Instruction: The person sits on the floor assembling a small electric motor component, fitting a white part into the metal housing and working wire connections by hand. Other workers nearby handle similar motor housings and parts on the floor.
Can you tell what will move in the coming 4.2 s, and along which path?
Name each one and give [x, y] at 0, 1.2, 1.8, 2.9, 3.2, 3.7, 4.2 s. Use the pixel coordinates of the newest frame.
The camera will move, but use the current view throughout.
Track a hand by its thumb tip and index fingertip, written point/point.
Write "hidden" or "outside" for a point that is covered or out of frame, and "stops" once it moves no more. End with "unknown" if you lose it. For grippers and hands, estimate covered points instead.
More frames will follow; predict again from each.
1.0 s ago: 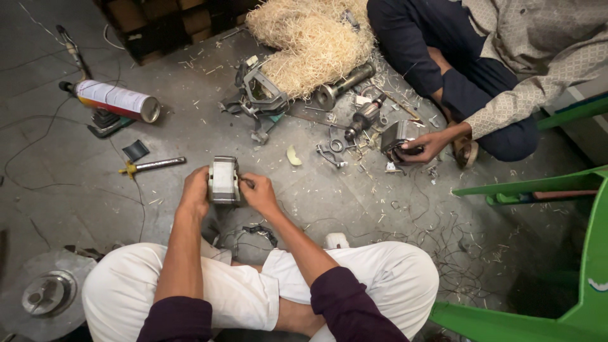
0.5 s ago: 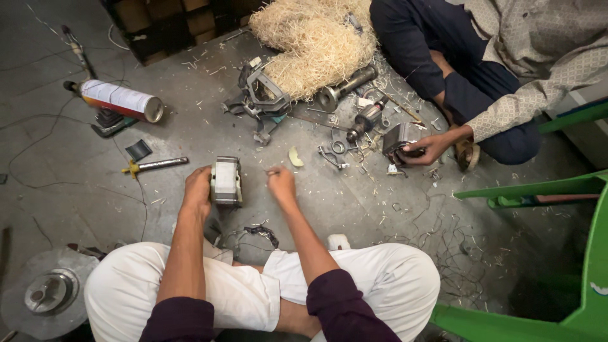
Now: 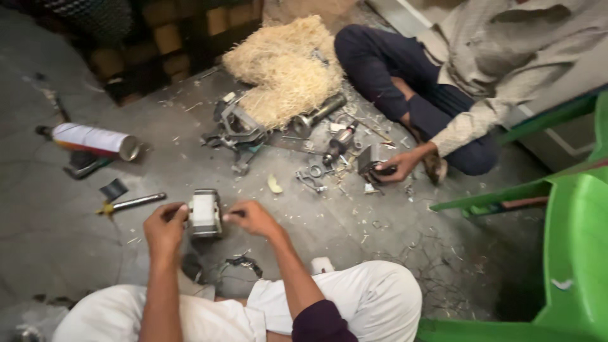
left hand: [186, 207]/[184, 202] [184, 206]/[182, 206] [185, 195]/[184, 192] [189, 208]/[190, 204] [190, 214]/[191, 209] [187, 216]/[186, 209] [184, 219]/[183, 210]

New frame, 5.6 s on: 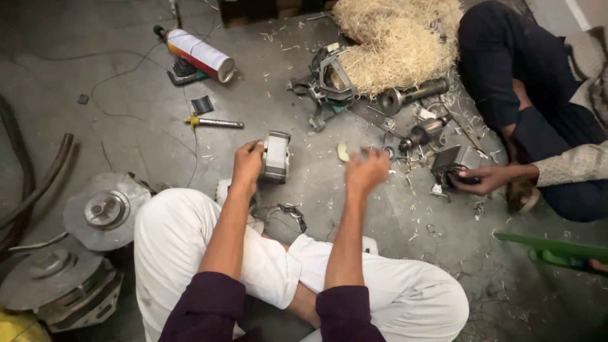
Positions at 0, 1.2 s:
left hand: [260, 143]/[263, 142] [256, 158]/[258, 153]
right hand: [350, 156]/[359, 153] [286, 167]/[288, 170]

